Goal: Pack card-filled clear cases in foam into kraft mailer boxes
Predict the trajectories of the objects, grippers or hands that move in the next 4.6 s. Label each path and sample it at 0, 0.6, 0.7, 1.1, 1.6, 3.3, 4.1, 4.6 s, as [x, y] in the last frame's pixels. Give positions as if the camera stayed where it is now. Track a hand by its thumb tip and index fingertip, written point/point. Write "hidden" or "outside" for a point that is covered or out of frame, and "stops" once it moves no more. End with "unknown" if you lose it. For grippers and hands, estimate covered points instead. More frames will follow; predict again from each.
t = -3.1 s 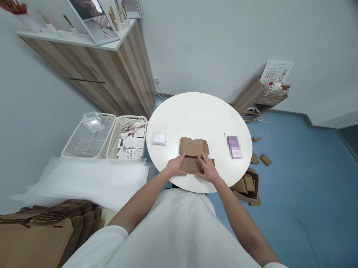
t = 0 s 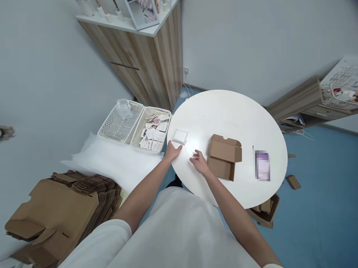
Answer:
kraft cardboard mailer box: [224, 157] [224, 157] [224, 157] [224, 157] [224, 157] [225, 154] [223, 163] [218, 167]
white foam-wrapped case: [180, 136] [180, 135] [180, 136] [188, 144] [221, 165] [220, 165] [220, 165] hidden
left hand: [180, 146]/[170, 140] [174, 139]/[175, 136] [175, 141]/[175, 137] [183, 148]/[182, 146] [215, 173]/[216, 164] [213, 143]/[215, 148] [206, 148]/[211, 150] [210, 168]/[205, 162]
right hand: [192, 158]/[195, 150] [184, 139]/[186, 137] [185, 140]/[187, 137] [193, 150]/[196, 145] [227, 171]/[227, 168] unknown

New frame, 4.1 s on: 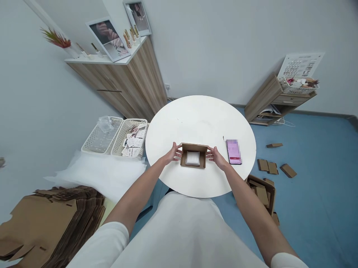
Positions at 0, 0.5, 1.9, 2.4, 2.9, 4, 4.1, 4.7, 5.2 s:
kraft cardboard mailer box: [194, 155] [193, 161] [194, 159] [193, 158] [194, 159] [193, 161] [192, 161] [190, 169] [190, 171]
left hand: [174, 143]/[183, 146] [184, 162]/[180, 158] [185, 159]/[183, 157] [184, 158]/[182, 150] [182, 154]/[183, 151] [182, 163]/[181, 157] [182, 167]/[181, 160] [181, 171]/[179, 164] [180, 172]/[179, 163]
right hand: [216, 147]/[206, 147] [206, 164]/[208, 159] [208, 157]/[205, 157] [206, 154]/[203, 154] [207, 156]/[205, 154] [205, 164]/[205, 159] [205, 167]/[205, 161] [200, 174]/[206, 167] [199, 178]/[204, 170]

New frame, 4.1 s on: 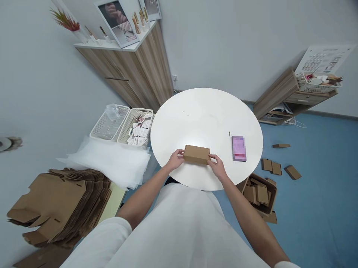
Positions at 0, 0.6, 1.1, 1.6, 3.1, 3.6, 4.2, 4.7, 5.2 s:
kraft cardboard mailer box: [196, 155] [193, 162] [193, 164] [216, 168] hidden hidden hidden hidden hidden
left hand: [186, 159]/[185, 153] [184, 164]/[183, 156] [184, 165]/[183, 155] [206, 171]/[206, 158] [233, 178]/[231, 171] [161, 169]/[160, 163] [146, 171]/[145, 165] [132, 148]/[131, 143] [135, 143]/[136, 138]
right hand: [209, 161]/[209, 156] [203, 168]/[209, 162] [202, 172]/[207, 165] [223, 183]/[232, 173] [250, 185]/[247, 180] [175, 172]/[174, 167] [160, 158]/[159, 155] [144, 146]/[143, 144] [141, 141]/[140, 140]

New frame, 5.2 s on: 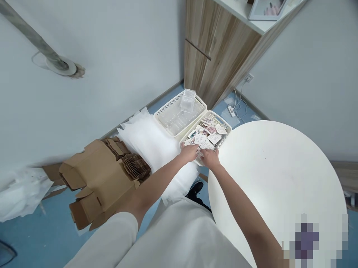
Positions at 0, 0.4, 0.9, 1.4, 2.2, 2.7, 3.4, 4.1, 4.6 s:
white card with red press-on nails: hidden hidden hidden hidden [208, 151] [237, 186] [284, 248] [284, 248] [279, 252]
left hand: [197, 155]/[198, 149] [194, 157]/[197, 151] [194, 156]/[197, 151] [195, 156]/[198, 151] [203, 148]/[203, 148] [227, 179]/[226, 173] [270, 242]/[267, 233] [266, 236]/[266, 216] [259, 244]/[270, 228]
right hand: [203, 157]/[200, 153] [202, 158]/[198, 156] [203, 156]/[199, 150] [202, 152]/[199, 153] [216, 153]/[216, 150] [241, 188]/[240, 187] [285, 244]/[277, 228] [279, 254]/[283, 233] [269, 254]/[278, 236]

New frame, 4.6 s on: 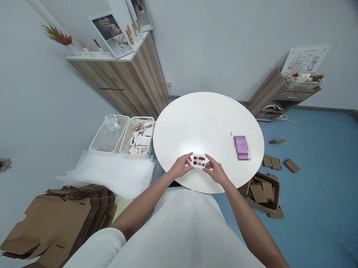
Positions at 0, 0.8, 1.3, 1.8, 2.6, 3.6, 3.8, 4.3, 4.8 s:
white card with red press-on nails: [199, 161] [179, 158] [169, 155] [167, 152] [166, 145] stops
left hand: [194, 168]/[194, 153] [174, 165]/[175, 153] [164, 163]/[164, 153] [164, 160]/[163, 151] [162, 153]/[161, 144] [162, 166]/[161, 161] [156, 171]/[154, 167] [118, 149]/[116, 146] [113, 131]/[107, 128]
right hand: [204, 169]/[206, 154] [185, 163]/[183, 152] [173, 159]/[173, 149] [167, 158]/[172, 150] [165, 151]/[170, 144] [170, 162]/[173, 154] [166, 163]/[168, 156] [130, 145]/[132, 144] [118, 130]/[117, 124]

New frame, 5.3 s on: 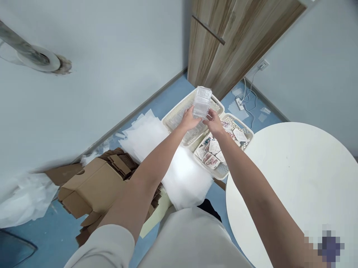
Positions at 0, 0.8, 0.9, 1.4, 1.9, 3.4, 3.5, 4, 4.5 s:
clear plastic case: [200, 110] [259, 189] [275, 213] outside outside outside outside outside outside
left hand: [201, 119]/[195, 107] [255, 185]/[251, 174] [274, 208]/[269, 196] outside/[311, 263] outside/[296, 261] outside/[310, 257] outside/[312, 259] outside/[312, 260] outside/[293, 252]
right hand: [202, 122]/[207, 108] [271, 208]/[265, 198] [293, 235]/[283, 219] outside outside/[321, 264] outside outside outside outside/[311, 267]

